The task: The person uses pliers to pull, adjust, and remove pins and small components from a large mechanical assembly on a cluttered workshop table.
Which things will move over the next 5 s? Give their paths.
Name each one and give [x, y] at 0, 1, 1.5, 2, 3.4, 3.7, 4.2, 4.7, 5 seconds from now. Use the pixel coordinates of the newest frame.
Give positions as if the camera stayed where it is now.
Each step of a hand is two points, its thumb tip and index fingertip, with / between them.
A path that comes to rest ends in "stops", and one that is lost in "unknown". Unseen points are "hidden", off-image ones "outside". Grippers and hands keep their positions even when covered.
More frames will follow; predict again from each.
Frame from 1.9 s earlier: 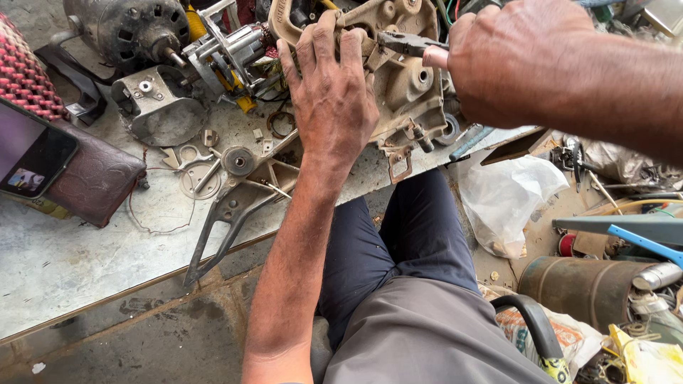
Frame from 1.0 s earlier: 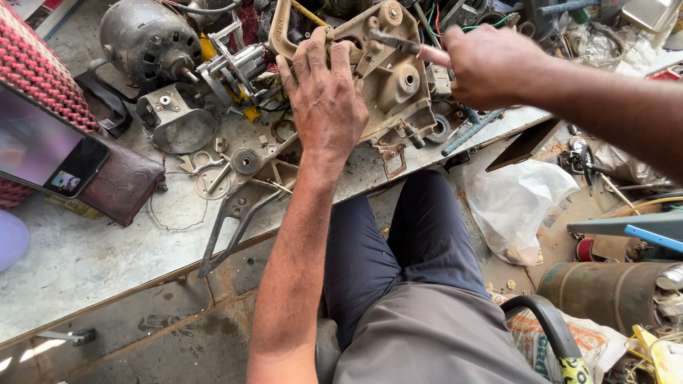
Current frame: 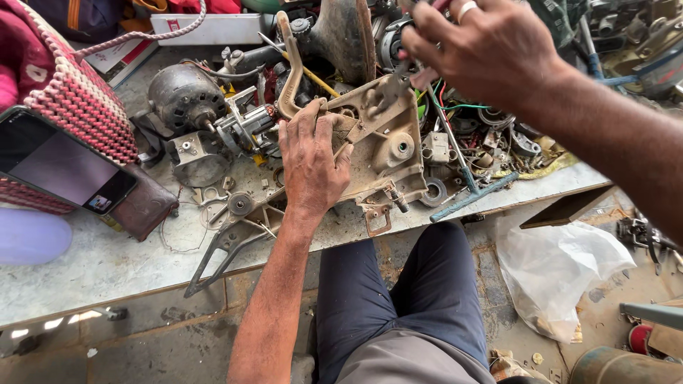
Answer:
pliers with pink and red handles: [414, 70] [378, 64] [376, 65] [374, 65] [418, 109] [419, 94] [413, 92] [405, 114] [413, 92]
right hand: [421, 52]/[425, 25] [378, 41]/[369, 40] unknown

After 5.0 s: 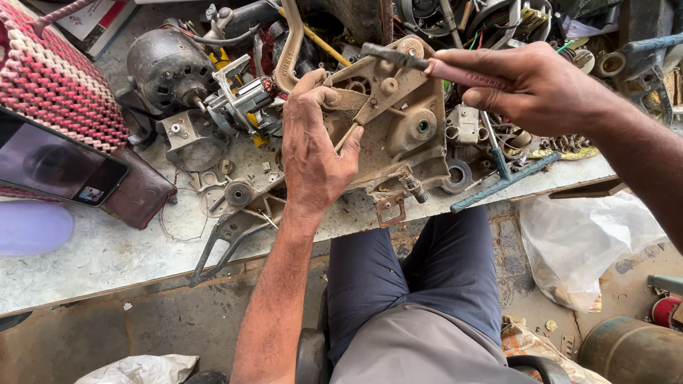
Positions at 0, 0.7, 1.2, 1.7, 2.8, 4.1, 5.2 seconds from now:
pliers with pink and red handles: [435, 68] [443, 47] [436, 64] [444, 68] [445, 110] [419, 200] [300, 218]
left hand: [361, 129]/[333, 97] [361, 129]/[334, 93] [362, 131]/[334, 97] [362, 129]/[333, 96] [368, 133]/[340, 93] [424, 235]/[414, 208] [278, 218]/[295, 203]
right hand: [463, 98]/[441, 51] [469, 91]/[447, 44] [467, 98]/[442, 55] [473, 102]/[450, 58] [478, 141]/[452, 93] [408, 236]/[410, 209] [368, 291]/[349, 252]

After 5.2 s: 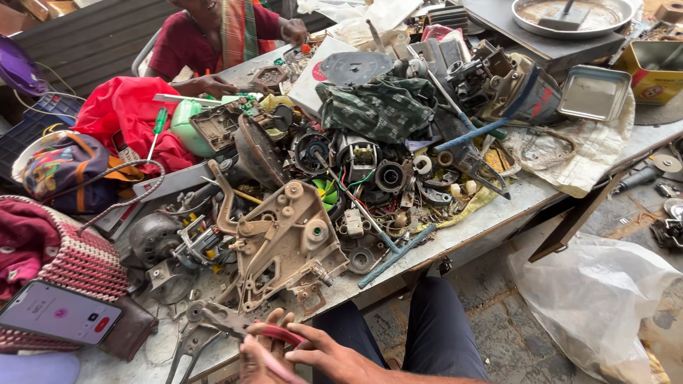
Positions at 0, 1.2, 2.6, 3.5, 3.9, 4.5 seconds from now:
pliers with pink and red handles: [256, 338] [336, 319] [397, 282] [311, 203] [301, 203] [313, 205]
left hand: [248, 345]/[263, 327] [352, 342]/[343, 319] [279, 265]/[259, 258] [263, 261]/[256, 251] stops
right hand: [313, 383]/[292, 353] [347, 365]/[329, 334] [414, 312]/[401, 302] [334, 203]/[322, 196] [324, 203]/[325, 192] [328, 209]/[342, 199]

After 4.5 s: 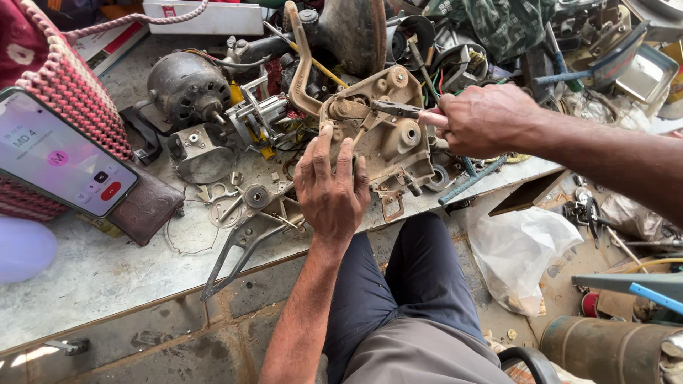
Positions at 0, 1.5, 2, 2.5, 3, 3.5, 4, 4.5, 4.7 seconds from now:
pliers with pink and red handles: [424, 116] [417, 95] [420, 90] [448, 43] [479, 79] [425, 99] [416, 91] [419, 79] [418, 80]
left hand: [358, 159]/[348, 139] [352, 157]/[350, 139] [353, 157]/[349, 139] [344, 161]/[351, 143] stops
right hand: [448, 128]/[460, 123] [443, 99]/[446, 95] [450, 95]/[431, 88] [495, 97]/[486, 92] [491, 79]/[504, 73] [435, 104]/[459, 86] [431, 96]/[465, 74] [452, 69]/[446, 64] [448, 75]/[443, 68]

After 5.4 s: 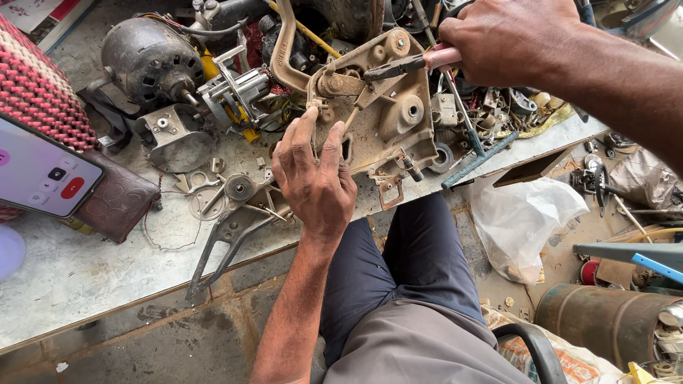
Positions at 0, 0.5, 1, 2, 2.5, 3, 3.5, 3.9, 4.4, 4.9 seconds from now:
pliers with pink and red handles: [429, 60] [444, 59] [438, 79] [436, 99] [434, 97] [435, 85] [446, 83] [417, 88] [417, 85] [423, 54]
right hand: [469, 62]/[470, 50] [478, 73]/[470, 60] [465, 90]/[465, 81] [459, 115]/[465, 102] [438, 107]/[486, 93] [467, 98]/[467, 92] [452, 104]/[469, 86] [449, 109]/[451, 106] [441, 90]/[452, 86] [457, 66]/[464, 58]

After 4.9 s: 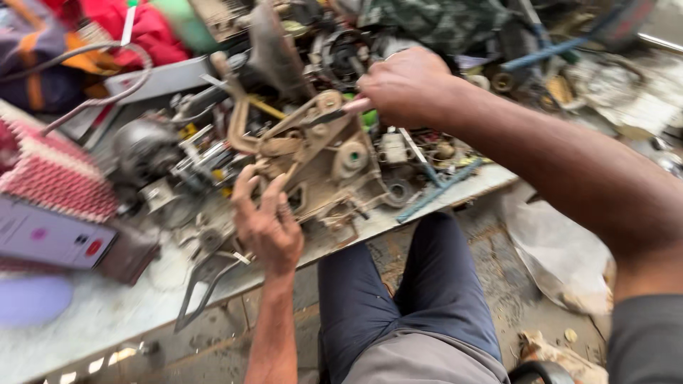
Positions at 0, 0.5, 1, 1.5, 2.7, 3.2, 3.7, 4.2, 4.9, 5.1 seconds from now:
pliers with pink and red handles: [349, 108] [366, 128] [364, 111] [373, 138] [351, 167] [360, 153] [325, 176] [321, 197] [313, 202] [312, 205]
left hand: [282, 191]/[279, 176] [287, 188]/[285, 170] [287, 188]/[285, 170] [285, 187]/[284, 170] [303, 193]/[283, 173] [298, 189]/[283, 178] [320, 197]/[329, 160] [307, 190]/[313, 171] [291, 196]/[270, 147] [291, 191]/[261, 148]
right hand: [379, 110]/[386, 101] [381, 134]/[388, 118] [382, 122]/[387, 107] [394, 148]/[396, 136] [360, 197]/[378, 184] [377, 175]/[379, 164] [342, 208]/[343, 202] [336, 208]/[318, 208] [323, 211]/[299, 223] [315, 221]/[299, 232]

